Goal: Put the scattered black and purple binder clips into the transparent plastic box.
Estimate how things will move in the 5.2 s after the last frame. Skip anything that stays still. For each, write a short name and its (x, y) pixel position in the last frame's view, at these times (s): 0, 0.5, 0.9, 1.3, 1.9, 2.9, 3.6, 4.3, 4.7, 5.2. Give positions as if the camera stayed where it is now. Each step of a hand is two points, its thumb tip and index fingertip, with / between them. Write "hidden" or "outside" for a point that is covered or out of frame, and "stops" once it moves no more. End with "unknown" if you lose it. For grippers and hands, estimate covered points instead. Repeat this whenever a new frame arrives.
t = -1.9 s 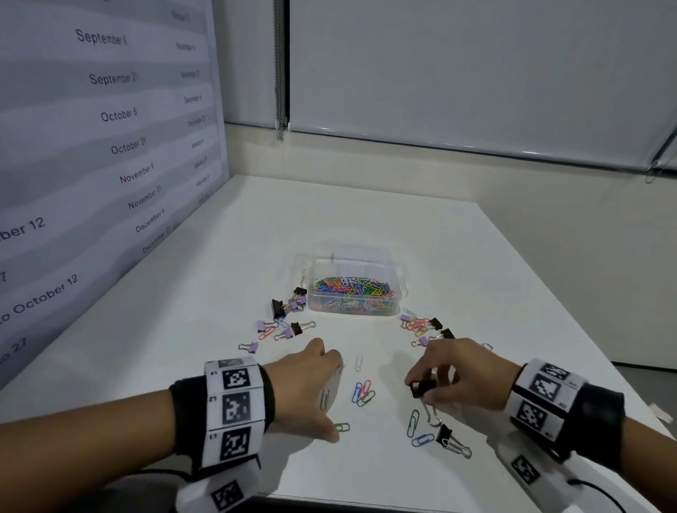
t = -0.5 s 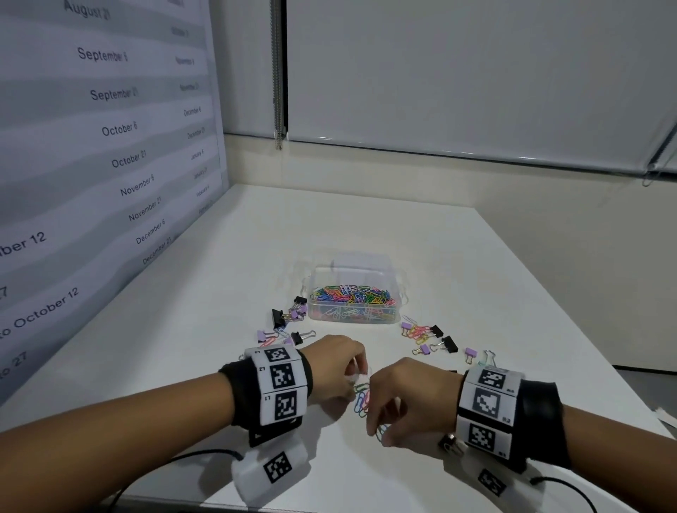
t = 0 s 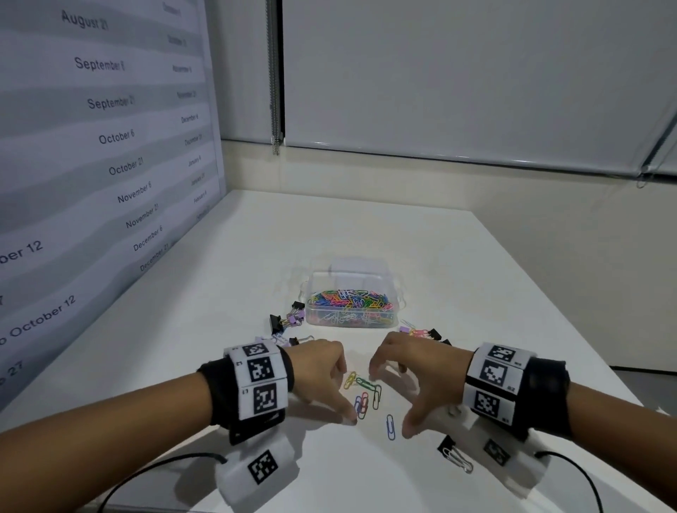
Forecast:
red paper clip: (363, 405) (363, 405) (363, 405) (363, 405) (363, 405) (368, 388) hidden hidden hidden hidden
left hand: (358, 415)/(347, 370) (352, 388)/(349, 386) (338, 379)/(336, 391) (341, 377)/(338, 376) (345, 401)/(345, 379) (366, 391)/(373, 373) (348, 389)/(354, 387) (345, 282)/(350, 270) (348, 328)/(358, 319) (351, 395)/(344, 393)
right hand: (400, 428)/(369, 374) (364, 403)/(362, 385) (391, 384)/(382, 381) (366, 294)/(363, 292) (383, 374)/(366, 350) (385, 371)/(388, 369) (393, 387)/(395, 391) (375, 382)/(369, 370) (373, 383)/(375, 381) (394, 388)/(385, 382)

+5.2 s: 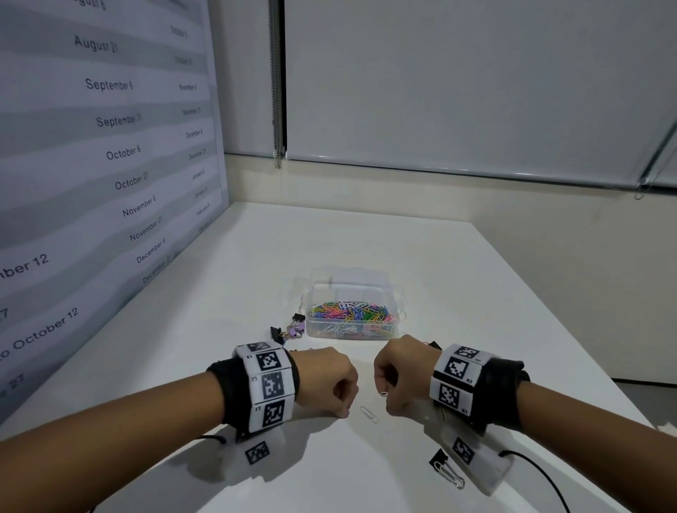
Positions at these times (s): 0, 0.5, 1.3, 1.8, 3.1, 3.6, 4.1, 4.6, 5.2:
transparent plastic box: (351, 312) (351, 312) (351, 312) (351, 312) (365, 312) (361, 318) (364, 332) stops
purple binder clip: hidden hidden (404, 338) (413, 354) stops
left hand: (350, 409)/(343, 407) (371, 399)/(371, 402) (374, 418)/(371, 414) (359, 408)/(364, 400) (351, 324)/(356, 326) (404, 361)/(407, 353) (437, 381)/(432, 373) (428, 387)/(426, 382) (358, 309)/(369, 310)
right hand: (394, 401)/(385, 395) (387, 295)/(382, 294) (411, 354)/(402, 340) (418, 337)/(414, 337) (424, 371)/(417, 368) (439, 386)/(432, 387) (464, 356)/(459, 352) (467, 369)/(468, 366) (385, 327)/(390, 326)

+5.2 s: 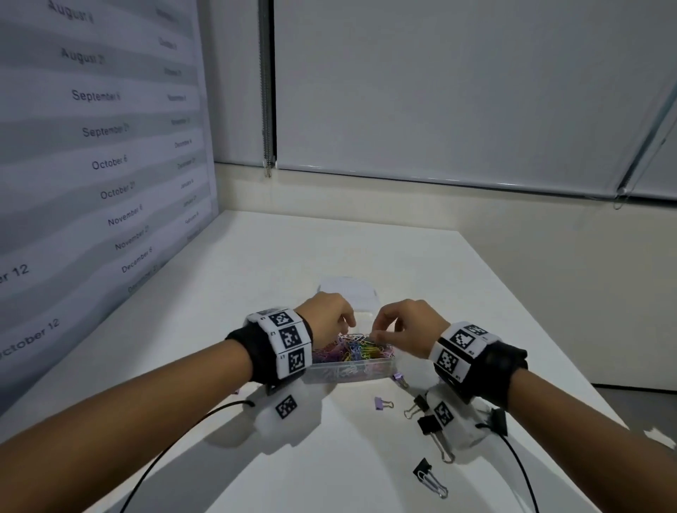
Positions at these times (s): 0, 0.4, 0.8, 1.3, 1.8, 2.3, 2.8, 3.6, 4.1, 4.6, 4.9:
transparent plastic box: (350, 347) (337, 337) (332, 319) (321, 315) stops
large black binder clip: (262, 346) (262, 346) (258, 345) (235, 338) hidden hidden hidden hidden hidden hidden hidden
left hand: (343, 318)/(355, 319) (278, 298)/(294, 298) (266, 354)/(273, 343) (233, 320)/(248, 324) (219, 328)/(228, 327) (245, 365)/(248, 360) (229, 348)/(227, 341) (243, 370)/(245, 367) (279, 356)/(278, 352) (291, 366)/(301, 355) (286, 364)/(290, 364)
right hand: (370, 336)/(375, 335) (370, 355)/(372, 354) (360, 331)/(356, 326) (277, 373)/(275, 371) (289, 345)/(291, 354) (304, 367)/(298, 362) (333, 316)/(324, 317) (281, 351)/(269, 357) (305, 331)/(299, 331) (344, 321)/(342, 318) (371, 333)/(359, 326)

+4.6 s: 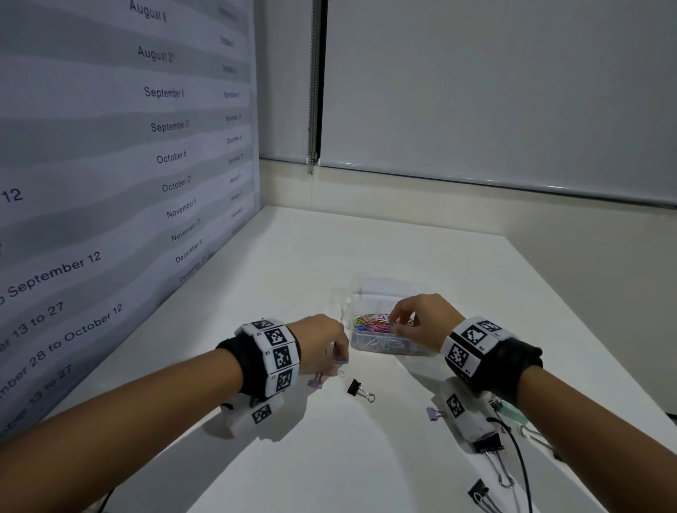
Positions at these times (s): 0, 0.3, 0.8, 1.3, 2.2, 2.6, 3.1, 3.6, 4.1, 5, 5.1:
transparent plastic box: (385, 325) (385, 325) (385, 325) (412, 330) (396, 327) stops
large black binder clip: (489, 447) (489, 447) (489, 447) (489, 447) (489, 447) (489, 447) (489, 447) (489, 447) (489, 447) (418, 422) (415, 412)
black binder clip: (481, 495) (481, 495) (481, 495) (481, 495) (451, 453) (440, 419) (456, 460) (456, 460) (456, 460) hidden hidden
black binder clip: hidden hidden (412, 443) (412, 443) (412, 443) (412, 443) (412, 443) (412, 443) (412, 443) (390, 449) (384, 448)
large black binder clip: hidden (559, 448) (559, 448) (519, 440) (450, 410) (450, 410) (450, 410) (450, 410) (449, 410) (425, 416) hidden
large black binder clip: hidden hidden hidden hidden (268, 333) (296, 345) (329, 359) (358, 371) (354, 372) (374, 373) (377, 375)
mint green binder clip: (510, 410) (510, 410) (510, 410) (492, 405) (451, 392) (451, 392) (451, 392) (451, 392) (448, 391) hidden hidden
purple binder clip: (433, 414) (433, 414) (433, 414) (433, 414) (433, 414) (433, 414) (433, 414) (433, 414) (433, 414) (433, 414) (414, 451)
purple binder clip: (315, 382) (315, 382) (315, 382) (315, 382) (315, 382) (315, 382) (316, 381) (331, 387) (331, 387) hidden hidden
left hand: (337, 367)/(346, 356) (332, 365)/(335, 365) (377, 318)/(378, 316) (380, 316)/(396, 317) (362, 424)/(379, 403) (300, 337)/(307, 312) (327, 426)/(325, 343) (344, 373)/(376, 365) (314, 340)/(332, 327) (369, 448)/(374, 364) (388, 448)/(385, 367)
right hand: (393, 325)/(390, 322) (420, 340)/(408, 332) (506, 390)/(512, 376) (481, 423)/(473, 383) (454, 468)/(444, 456) (455, 420)/(441, 413) (456, 410)/(440, 408) (432, 324)/(408, 315) (454, 391)/(429, 370) (404, 454)/(391, 367) (393, 443)/(387, 368)

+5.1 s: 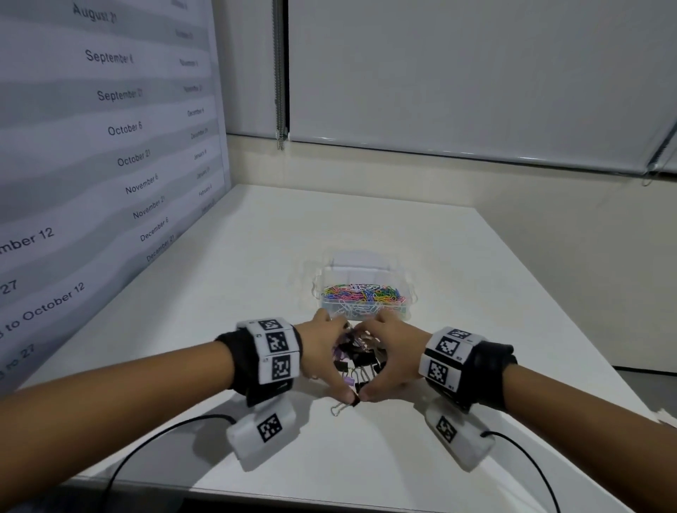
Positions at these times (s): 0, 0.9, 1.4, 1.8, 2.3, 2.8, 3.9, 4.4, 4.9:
transparent plastic box: (363, 293) (363, 293) (360, 291) (367, 289) (372, 321) stops
large black binder clip: (365, 358) (407, 362) (410, 363) (410, 363) (410, 363) (410, 363) hidden (367, 383) (412, 404)
large black binder clip: (345, 338) (349, 360) stops
left hand: (353, 401)/(353, 331) (337, 329)/(336, 331) (339, 253)/(345, 249) (354, 251)/(355, 258) (359, 297)/(368, 299) (338, 314)/(334, 316) (351, 399)/(356, 382) (344, 378)/(338, 378) (347, 294)/(352, 303)
right hand: (358, 397)/(354, 331) (390, 354)/(381, 340) (389, 317)/(385, 310) (400, 295)/(395, 290) (401, 285)/(397, 280) (420, 302)/(408, 302) (361, 409)/(354, 372) (387, 404)/(385, 392) (423, 451)/(385, 379)

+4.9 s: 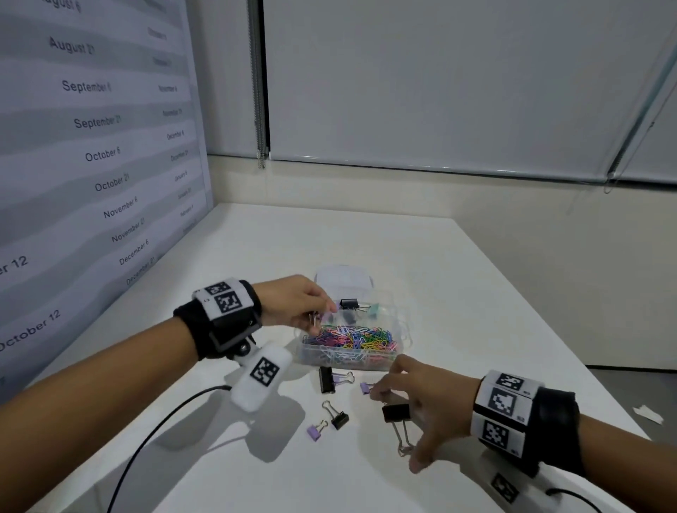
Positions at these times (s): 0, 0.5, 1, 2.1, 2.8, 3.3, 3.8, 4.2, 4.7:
large black binder clip: (397, 416) (389, 399) (392, 391) (372, 295) hidden hidden hidden hidden hidden
large black binder clip: (327, 380) (327, 380) (327, 380) (326, 396) (331, 338) (334, 279) hidden hidden hidden
left hand: (329, 310)/(334, 318) (335, 270)/(342, 277) (336, 347)/(340, 347) (330, 414)/(348, 392) (346, 340)/(348, 340) (329, 279)/(338, 279) (345, 368)/(344, 355) (326, 432)/(335, 412) (351, 386)/(355, 388)
right hand: (409, 462)/(370, 392) (402, 444)/(379, 397) (401, 411)/(384, 407) (385, 289)/(375, 288) (397, 446)/(367, 379) (349, 428)/(326, 390) (370, 419)/(366, 408) (391, 396)/(387, 387) (388, 309)/(389, 302)

